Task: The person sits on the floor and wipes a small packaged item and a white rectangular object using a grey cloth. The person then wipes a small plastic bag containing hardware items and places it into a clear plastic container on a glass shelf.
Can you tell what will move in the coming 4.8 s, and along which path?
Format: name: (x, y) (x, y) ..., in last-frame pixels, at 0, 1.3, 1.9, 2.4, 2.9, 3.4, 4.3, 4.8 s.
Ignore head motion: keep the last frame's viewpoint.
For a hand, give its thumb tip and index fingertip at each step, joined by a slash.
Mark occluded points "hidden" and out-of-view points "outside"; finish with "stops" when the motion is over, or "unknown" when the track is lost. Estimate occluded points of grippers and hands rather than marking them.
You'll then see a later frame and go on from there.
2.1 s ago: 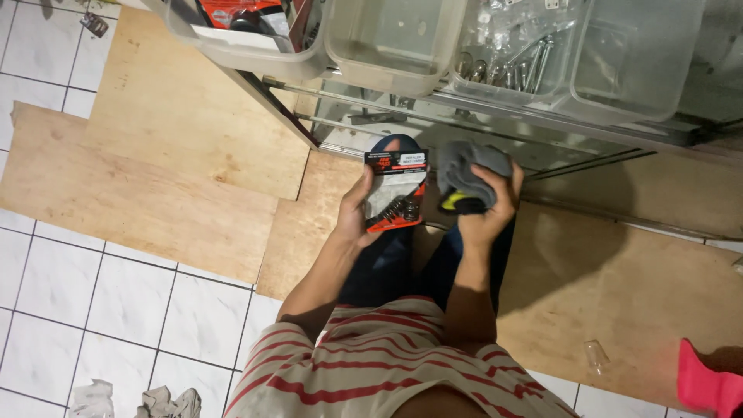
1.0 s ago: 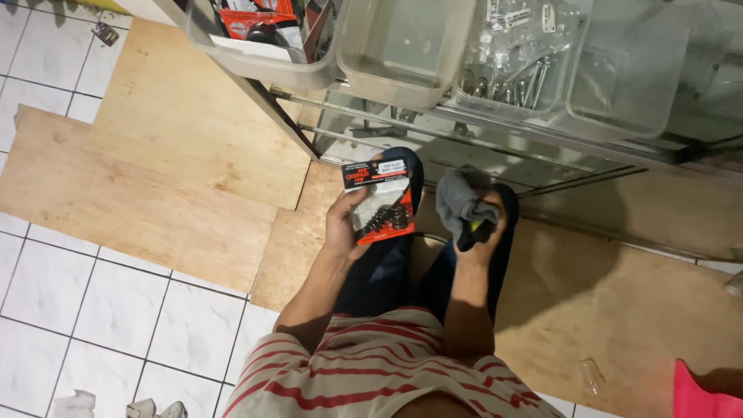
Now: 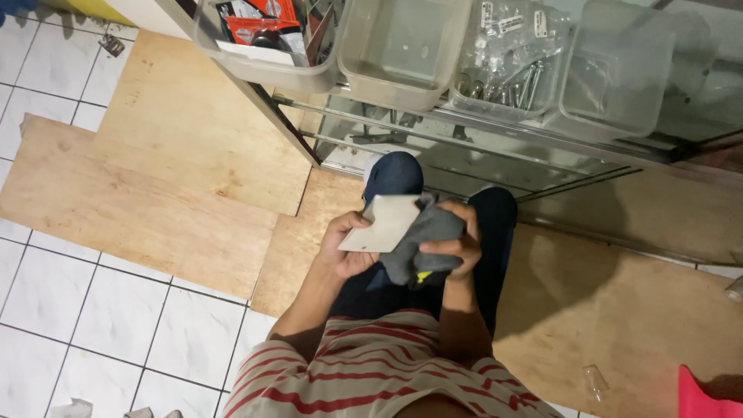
red and black spring package with white card back: (381, 224) (375, 198) (396, 222) (402, 226) (396, 219) (392, 211) (416, 212) (381, 206)
grey cloth with yellow patch: (423, 244) (456, 199) (459, 208) (461, 206) (461, 203) (459, 202) (465, 205) (447, 203)
left hand: (363, 220)/(394, 211) (382, 210)/(359, 171) (398, 232)/(391, 191) (401, 236)/(400, 196) (397, 229)/(391, 196) (368, 198)/(374, 178) (333, 208)/(382, 200) (366, 212)/(384, 178)
right hand: (423, 243)/(427, 248) (444, 199)/(457, 190) (448, 204)/(459, 198) (453, 205)/(464, 193) (454, 202)/(464, 191) (449, 202)/(460, 192) (436, 216)/(469, 189) (433, 204)/(451, 194)

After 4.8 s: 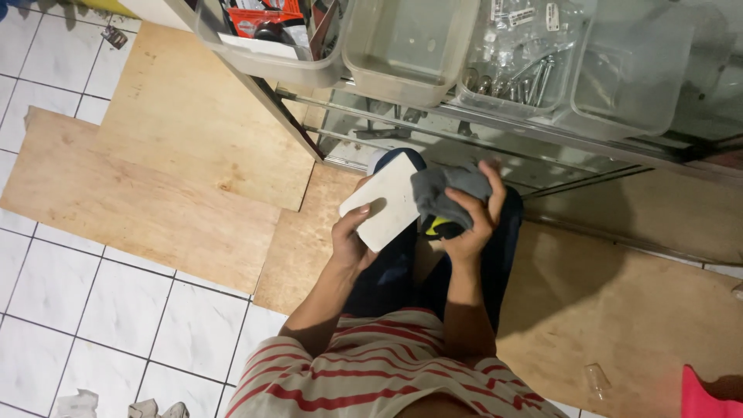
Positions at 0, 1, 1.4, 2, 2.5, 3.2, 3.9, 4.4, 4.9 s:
red and black spring package with white card back: (382, 202) (377, 193) (372, 185) (376, 183) (388, 189) (386, 197) (397, 206) (401, 212) (406, 199)
grey cloth with yellow patch: (448, 199) (397, 227) (407, 235) (395, 244) (391, 238) (414, 215) (430, 210) (427, 215) (405, 239)
left hand: (367, 208)/(385, 173) (363, 211)/(370, 172) (358, 203)/(356, 169) (353, 211)/(357, 170) (347, 220)/(377, 171) (347, 215)/(380, 175) (370, 208)/(393, 185) (367, 223)/(400, 192) (368, 220)/(398, 187)
right hand: (434, 200)/(452, 189) (394, 230)/(400, 221) (407, 236)/(423, 216) (393, 256)/(409, 237) (396, 243)/(404, 230) (403, 219)/(412, 211) (426, 213)/(436, 199) (428, 222)/(428, 206) (410, 245)/(406, 229)

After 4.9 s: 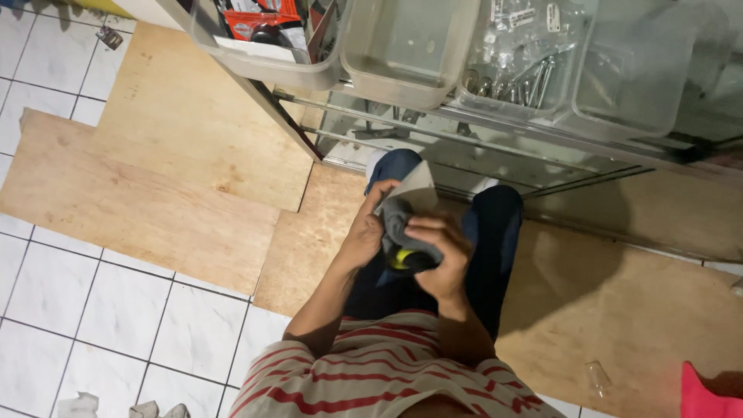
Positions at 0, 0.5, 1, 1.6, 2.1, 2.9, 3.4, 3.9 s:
red and black spring package with white card back: (407, 197) (401, 196) (381, 190) (377, 196) (379, 200) (388, 206) (416, 205) (424, 216)
grey cloth with yellow patch: (406, 238) (390, 253) (391, 266) (413, 249) (427, 224) (431, 216) (439, 201) (426, 228)
left hand: (370, 219)/(399, 185) (348, 210)/(389, 182) (372, 215)/(371, 178) (364, 228)/(380, 203) (366, 234)/(370, 183) (374, 239)/(382, 192) (441, 248)/(427, 197) (440, 239)/(422, 195)
right hand: (411, 243)/(407, 228) (400, 254)/(397, 235) (391, 264)/(395, 248) (405, 256)/(415, 236) (424, 223)/(437, 214) (430, 222)/(446, 207) (429, 214)/(417, 205) (428, 220)/(411, 212)

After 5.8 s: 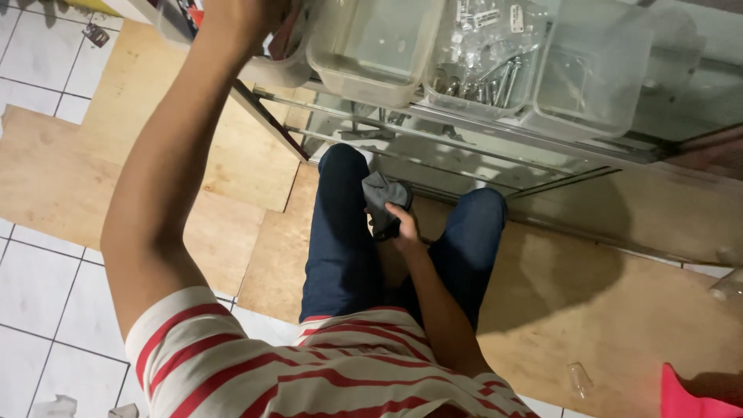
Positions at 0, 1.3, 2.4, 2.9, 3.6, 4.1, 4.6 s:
grey cloth with yellow patch: (384, 202) (419, 203) (415, 191) (413, 203) (396, 226) stops
small clear plastic bag with brass hardware: hidden (438, 93) (385, 184) (385, 188) (388, 182) stops
left hand: outside/(278, 5) (421, 74)/(433, 57) (368, 178)/(386, 165) (368, 182)/(389, 172) stops
right hand: (388, 203)/(372, 202) (426, 221)/(429, 196) (412, 189)/(429, 180) (415, 198)/(428, 190) (398, 224)/(410, 215) (398, 225)/(408, 215) (398, 223)/(414, 212)

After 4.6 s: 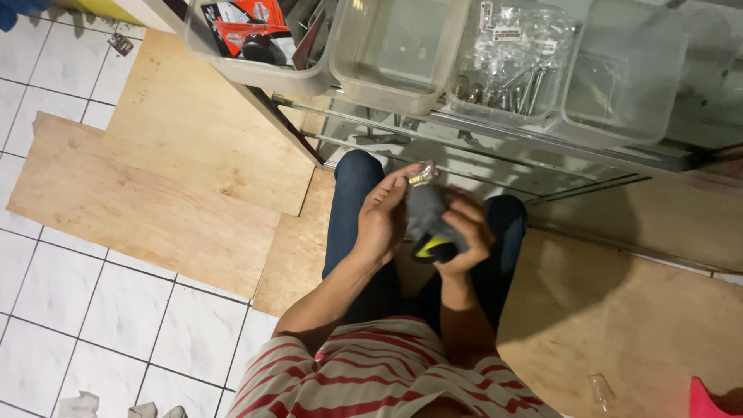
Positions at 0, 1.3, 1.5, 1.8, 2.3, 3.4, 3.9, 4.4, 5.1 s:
grey cloth with yellow patch: (432, 223) (421, 213) (453, 199) (416, 223) (425, 222) (430, 217) (434, 219) (434, 221) (426, 222)
small clear plastic bag with brass hardware: (421, 176) (421, 175) (413, 189) (421, 181) (424, 180) (408, 179) (409, 181) (408, 182) (419, 180)
left hand: (401, 178)/(423, 166) (393, 184)/(414, 173) (392, 184)/(412, 174) (399, 194)/(415, 176) (394, 192)/(415, 178) (384, 184)/(408, 169) (385, 185)/(409, 171) (384, 185)/(407, 172) (387, 188)/(410, 178)
right hand: (429, 221)/(447, 210) (418, 219)/(434, 202) (450, 194)/(467, 188) (416, 217)/(427, 208) (422, 213)/(435, 205) (429, 212)/(441, 199) (429, 213)/(445, 200) (428, 214)/(443, 201) (421, 220)/(436, 203)

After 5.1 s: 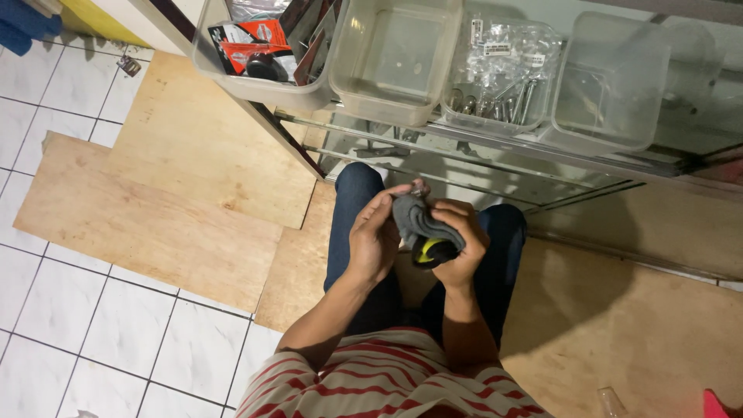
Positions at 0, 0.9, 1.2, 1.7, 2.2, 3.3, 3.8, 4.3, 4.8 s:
grey cloth with yellow patch: (425, 230) (422, 236) (441, 226) (444, 227) (447, 227) (429, 238) (439, 236) (451, 225) (449, 220)
small clear plastic bag with brass hardware: (418, 189) (415, 194) (407, 201) (407, 198) (408, 195) (406, 202) (394, 199) (400, 203) (407, 205)
left hand: (387, 197)/(409, 187) (389, 195)/(414, 187) (389, 194)/(412, 187) (388, 191)/(409, 185) (394, 194)/(412, 185) (408, 214)/(397, 201) (397, 202)/(392, 190) (401, 206)/(402, 192) (391, 201)/(404, 187)
right hand: (420, 227)/(434, 211) (419, 230)/(432, 216) (434, 221)/(453, 207) (437, 223)/(456, 209) (438, 223)/(460, 209) (427, 226)/(440, 218) (439, 225)/(451, 219) (446, 220)/(466, 208) (440, 218)/(461, 205)

